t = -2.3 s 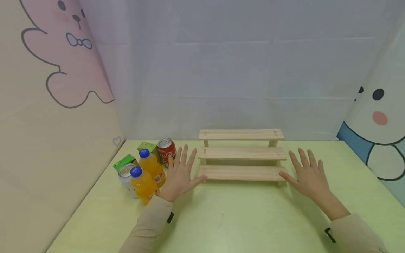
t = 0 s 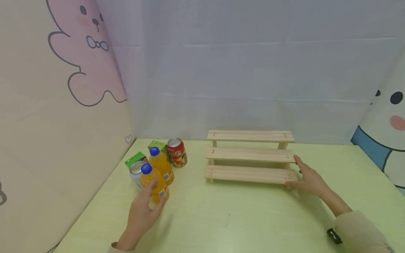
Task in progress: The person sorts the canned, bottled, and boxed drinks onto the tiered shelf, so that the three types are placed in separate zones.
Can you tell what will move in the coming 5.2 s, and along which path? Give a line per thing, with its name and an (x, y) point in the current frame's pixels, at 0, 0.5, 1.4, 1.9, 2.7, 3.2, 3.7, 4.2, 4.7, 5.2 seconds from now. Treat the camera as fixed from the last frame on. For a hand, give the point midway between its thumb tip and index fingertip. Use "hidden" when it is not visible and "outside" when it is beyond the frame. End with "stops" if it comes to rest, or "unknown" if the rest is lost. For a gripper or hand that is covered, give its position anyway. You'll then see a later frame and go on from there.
orange drink bottle with blue cap: (154, 183) (154, 183) (159, 183) (159, 182) (169, 175) (182, 161) (197, 154) (210, 144) (223, 138) (238, 130)
left hand: (161, 188) (146, 185) (154, 178) (156, 176) (167, 167) (183, 154) (197, 146) (210, 134) (225, 128) (241, 120)

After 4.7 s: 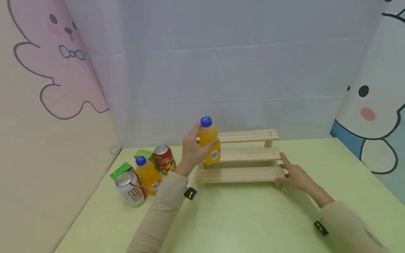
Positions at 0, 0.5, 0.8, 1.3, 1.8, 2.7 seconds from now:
orange drink bottle with blue cap: (209, 141) (223, 133) (229, 127) (239, 120) (250, 115) (254, 117)
left hand: (211, 131) (225, 122) (232, 117) (242, 109) (252, 105) (254, 107)

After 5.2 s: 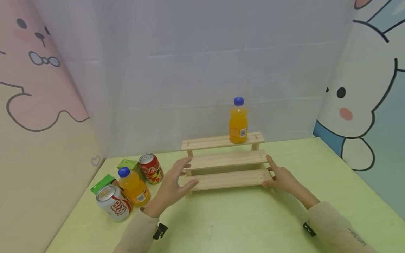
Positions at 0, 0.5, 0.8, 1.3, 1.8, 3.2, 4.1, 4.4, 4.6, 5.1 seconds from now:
orange drink bottle with blue cap: (134, 187) (134, 187) (134, 187) (134, 187) (134, 187) (139, 186) (140, 186) (142, 182) (144, 178) (151, 169)
left hand: (194, 170) (174, 177) (168, 179) (149, 182) (129, 185) (135, 178) (136, 177) (138, 173) (140, 170) (148, 161)

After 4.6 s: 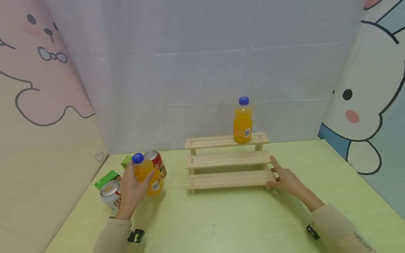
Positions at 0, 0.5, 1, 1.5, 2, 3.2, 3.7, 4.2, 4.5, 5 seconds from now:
orange drink bottle with blue cap: (147, 174) (155, 165) (164, 155) (173, 141) (184, 132) (201, 122) (207, 124) stops
left hand: (144, 166) (152, 157) (162, 147) (171, 131) (182, 122) (200, 112) (206, 113) (205, 113) (203, 116) (200, 122)

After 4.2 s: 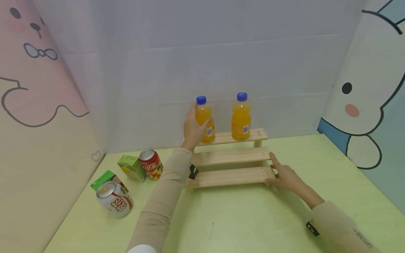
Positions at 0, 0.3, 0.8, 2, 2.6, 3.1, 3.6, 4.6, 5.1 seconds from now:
left hand: (202, 110) (200, 113) (197, 119) (189, 138) (178, 148) (171, 155) (163, 160) (137, 170) (120, 178)

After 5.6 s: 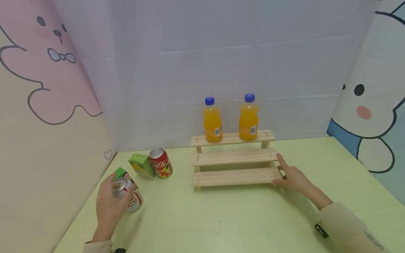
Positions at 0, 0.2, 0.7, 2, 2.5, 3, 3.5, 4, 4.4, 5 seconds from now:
silver and white soda can: (128, 195) (128, 195) (126, 195) (135, 192) (141, 186) (146, 179) (154, 172) (163, 168) (169, 164) (182, 165)
left hand: (123, 181) (121, 183) (118, 190) (131, 187) (136, 181) (142, 177) (150, 170) (159, 165) (164, 161) (179, 161)

